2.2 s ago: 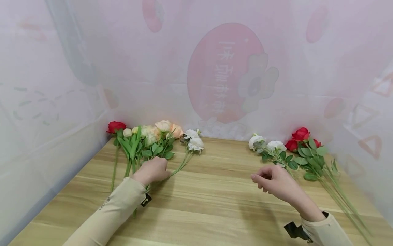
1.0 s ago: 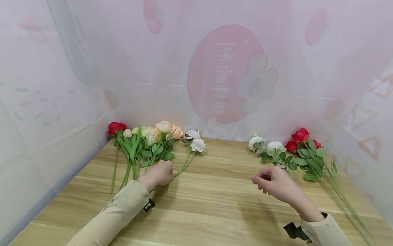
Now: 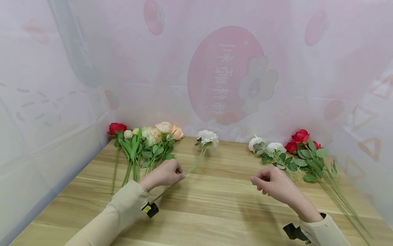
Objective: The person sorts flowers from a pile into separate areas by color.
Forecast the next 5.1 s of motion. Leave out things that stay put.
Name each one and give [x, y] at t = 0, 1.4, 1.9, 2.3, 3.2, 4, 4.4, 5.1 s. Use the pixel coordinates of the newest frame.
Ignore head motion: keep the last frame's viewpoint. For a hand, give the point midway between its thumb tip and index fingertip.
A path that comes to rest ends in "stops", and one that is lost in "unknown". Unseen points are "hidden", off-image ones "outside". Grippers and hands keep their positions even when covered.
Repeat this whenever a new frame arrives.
white double-bloom flower stem: [201, 153] [226, 141] [227, 144] [234, 144] [282, 149] [280, 154] stops
left hand: [176, 176] [210, 185] [214, 191] [210, 192] [180, 183] [179, 185] [179, 185] [175, 177]
right hand: [247, 182] [214, 169] [215, 174] [226, 173] [281, 167] [283, 174] [285, 170] [253, 166]

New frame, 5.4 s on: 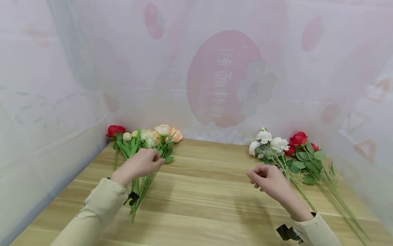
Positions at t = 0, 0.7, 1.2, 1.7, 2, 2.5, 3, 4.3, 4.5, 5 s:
pale peach peony stem: [157, 145] [157, 145] [157, 145] [157, 145] [157, 145] [158, 143] [158, 142] [167, 132] [177, 135] [196, 145]
left hand: [155, 164] [143, 167] [144, 169] [146, 171] [145, 170] [144, 168] [143, 167] [164, 155] [178, 157] [195, 173]
right hand: [242, 174] [241, 175] [241, 176] [239, 177] [239, 177] [238, 177] [238, 178] [237, 178] [236, 179] [229, 186]

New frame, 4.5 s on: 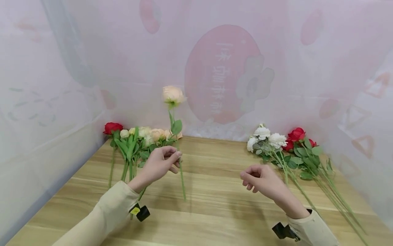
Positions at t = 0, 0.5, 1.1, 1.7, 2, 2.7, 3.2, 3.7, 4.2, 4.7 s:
pale peach peony stem: [176, 133] [195, 143] [203, 149] [204, 153] [204, 155] [232, 155] [240, 162] stops
left hand: [177, 155] [194, 170] [202, 178] [203, 182] [204, 183] [185, 184] [178, 187] [170, 184] [147, 158] [147, 167]
right hand: [235, 176] [228, 183] [202, 192] [200, 199] [201, 199] [234, 182] [251, 183] [245, 174] [234, 179] [233, 178]

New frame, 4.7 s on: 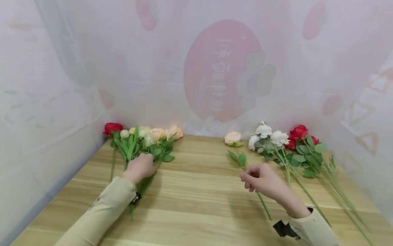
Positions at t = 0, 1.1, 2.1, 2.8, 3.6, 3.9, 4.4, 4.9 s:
leafy peach rose stem: [165, 148] [166, 147] [175, 138] [195, 135] [226, 160] [223, 156] [240, 152] [239, 155]
left hand: [148, 168] [147, 165] [160, 163] [186, 164] [211, 193] [213, 203] [188, 190] [167, 180]
right hand: [234, 178] [231, 180] [231, 182] [226, 182] [210, 182] [211, 186] [236, 173] [243, 169]

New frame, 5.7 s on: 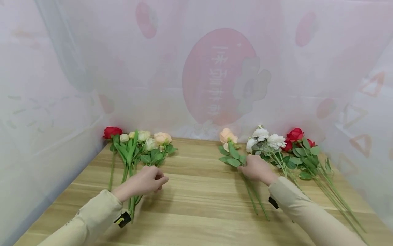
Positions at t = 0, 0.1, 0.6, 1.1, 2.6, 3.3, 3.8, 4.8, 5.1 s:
peach peony with bud: [158, 155] [158, 155] [158, 155] [158, 155] [159, 157] [168, 158] [176, 149] [204, 151] [214, 160]
left hand: [160, 182] [158, 180] [141, 162] [143, 172] [143, 178] [151, 175] [164, 171] [196, 186] [203, 196]
right hand: [237, 169] [240, 168] [244, 169] [242, 173] [240, 176] [238, 176] [235, 178] [211, 176] [204, 181]

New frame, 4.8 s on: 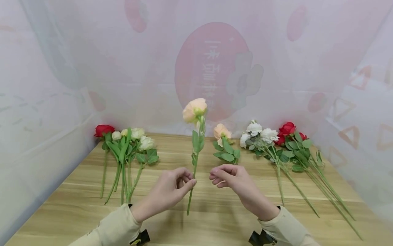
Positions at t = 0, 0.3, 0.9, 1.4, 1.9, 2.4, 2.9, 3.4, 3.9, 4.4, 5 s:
peach peony with bud: [196, 146] [207, 154] [217, 154] [236, 140] [232, 144] [230, 147] stops
cream flower stem: [143, 163] [143, 163] [143, 163] [143, 163] [143, 163] [143, 163] [143, 163] [143, 163] [145, 162] [151, 159] [158, 141]
left hand: [190, 181] [197, 192] [197, 192] [179, 179] [174, 180] [173, 182] [165, 178] [131, 166] [134, 176] [132, 175] [151, 161]
right hand: [205, 171] [198, 176] [208, 171] [230, 153] [232, 156] [229, 161] [234, 160] [234, 168] [232, 171] [233, 172] [227, 174]

